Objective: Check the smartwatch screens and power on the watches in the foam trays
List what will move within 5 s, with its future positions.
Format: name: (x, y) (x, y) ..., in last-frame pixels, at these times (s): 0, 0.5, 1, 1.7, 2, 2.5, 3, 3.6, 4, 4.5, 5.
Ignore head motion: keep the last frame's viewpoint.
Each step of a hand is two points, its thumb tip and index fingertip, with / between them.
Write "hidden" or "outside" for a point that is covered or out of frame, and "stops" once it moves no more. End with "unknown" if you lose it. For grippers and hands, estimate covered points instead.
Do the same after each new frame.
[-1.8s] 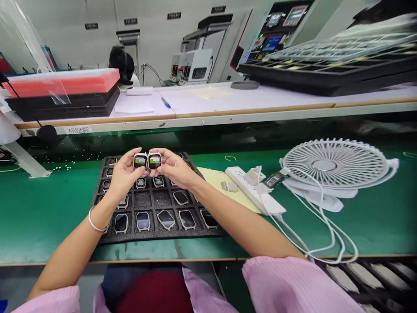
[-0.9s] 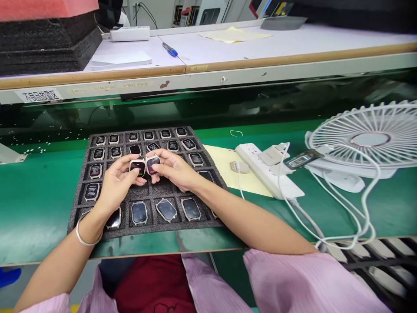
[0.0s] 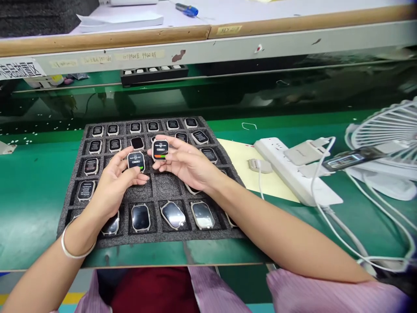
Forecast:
silver square smartwatch: (160, 150) (157, 159) (158, 159) (158, 160) (158, 161) (158, 162) (159, 161) (156, 161) stops
left hand: (142, 166)/(133, 148) (142, 168)/(135, 149) (144, 168)/(136, 149) (147, 170)/(139, 152) (147, 171)/(139, 153) (147, 172)/(140, 153) (146, 171)/(139, 153) (147, 175)/(136, 152) (147, 175)/(137, 154) (146, 171)/(138, 156) (145, 172)/(139, 156)
right hand: (163, 157)/(156, 137) (160, 169)/(152, 146) (160, 170)/(152, 147) (160, 170)/(152, 150) (160, 169)/(152, 151) (160, 170)/(152, 151) (157, 165)/(152, 151) (159, 172)/(150, 151) (157, 173)/(148, 151) (153, 168)/(148, 154) (156, 171)/(149, 154)

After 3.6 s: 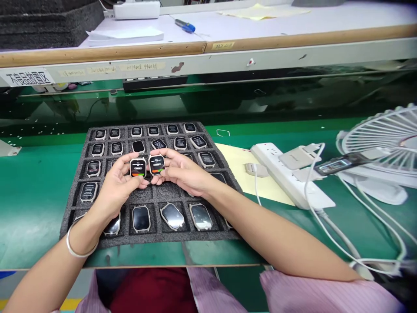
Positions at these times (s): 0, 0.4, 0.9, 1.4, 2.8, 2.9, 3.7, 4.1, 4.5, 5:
left hand: (148, 177)/(138, 155) (149, 177)/(139, 157) (147, 173)/(140, 160) (146, 175)/(140, 160) (148, 177)/(141, 160) (148, 178)/(141, 159) (146, 171)/(139, 158) (146, 179)/(137, 152) (144, 166)/(139, 162) (147, 178)/(138, 156)
right hand: (160, 175)/(151, 155) (158, 176)/(149, 155) (154, 171)/(149, 158) (157, 174)/(150, 158) (154, 173)/(149, 158) (155, 175)/(149, 158) (154, 169)/(149, 155) (155, 179)/(148, 154) (153, 163)/(153, 161) (156, 178)/(152, 156)

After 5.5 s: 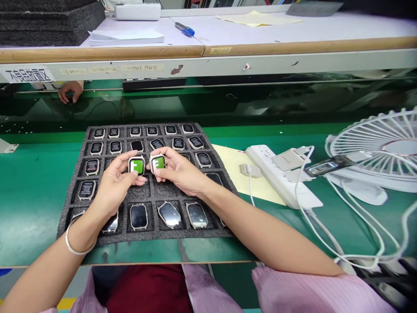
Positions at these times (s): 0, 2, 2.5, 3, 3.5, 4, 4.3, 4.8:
silver square smartwatch: (158, 163) (165, 159) (163, 159) (159, 163) (157, 161) (157, 162) (153, 162) (151, 165)
right hand: (152, 173)/(152, 156) (150, 160)/(153, 155) (155, 175)/(154, 151) (153, 166)/(151, 155) (159, 174)/(151, 154) (156, 172)/(151, 154) (154, 161)/(148, 150) (154, 168)/(145, 149)

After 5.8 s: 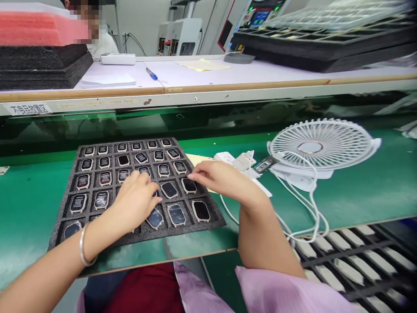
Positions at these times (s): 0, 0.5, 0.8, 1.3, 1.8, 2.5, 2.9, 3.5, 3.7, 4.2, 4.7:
silver square smartwatch: (169, 189) (181, 191) (137, 162) (117, 181) (119, 185) stops
silver square smartwatch: (189, 185) (187, 184) (191, 168) (131, 179) (135, 184) stops
left hand: (159, 196)/(156, 190) (183, 192)/(179, 192) (145, 158)/(140, 156) (125, 184)/(122, 174) (128, 188)/(123, 177) (130, 188)/(126, 178) stops
right hand: (187, 174)/(193, 179) (184, 189)/(185, 183) (187, 165)/(184, 163) (135, 183)/(128, 173) (141, 187)/(130, 178) stops

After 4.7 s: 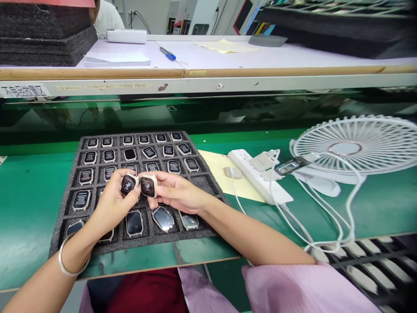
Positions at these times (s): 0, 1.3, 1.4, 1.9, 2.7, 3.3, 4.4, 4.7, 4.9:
silver square smartwatch: (128, 184) (134, 180) (135, 180) (135, 182) (135, 183) (138, 185) (135, 181) (144, 199) hidden
silver square smartwatch: (148, 186) (155, 175) (155, 176) (155, 177) (154, 178) (157, 179) (155, 177) (151, 171) (149, 174)
left hand: (141, 187)/(135, 175) (141, 182)/(134, 167) (140, 185)/(133, 170) (140, 186)/(134, 171) (141, 189)/(135, 173) (139, 185)/(137, 175) (142, 187)/(135, 171) (161, 224)/(153, 182) unknown
right hand: (156, 190)/(139, 179) (155, 183)/(150, 165) (153, 184)/(149, 167) (152, 182)/(149, 168) (152, 190)/(150, 168) (151, 180)/(150, 171) (154, 185)/(149, 168) (150, 181)/(147, 158) (149, 188)/(144, 164)

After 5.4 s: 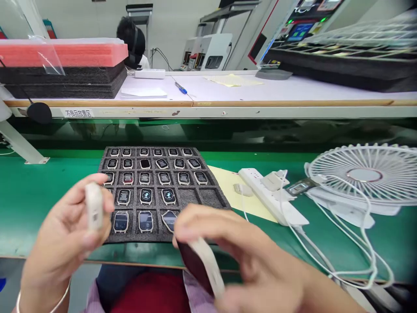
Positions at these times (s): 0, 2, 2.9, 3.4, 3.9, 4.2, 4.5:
silver square smartwatch: (94, 207) hidden hidden hidden (142, 171) (157, 179) (161, 183)
silver square smartwatch: (200, 265) hidden hidden hidden (217, 167) (173, 182) (175, 185)

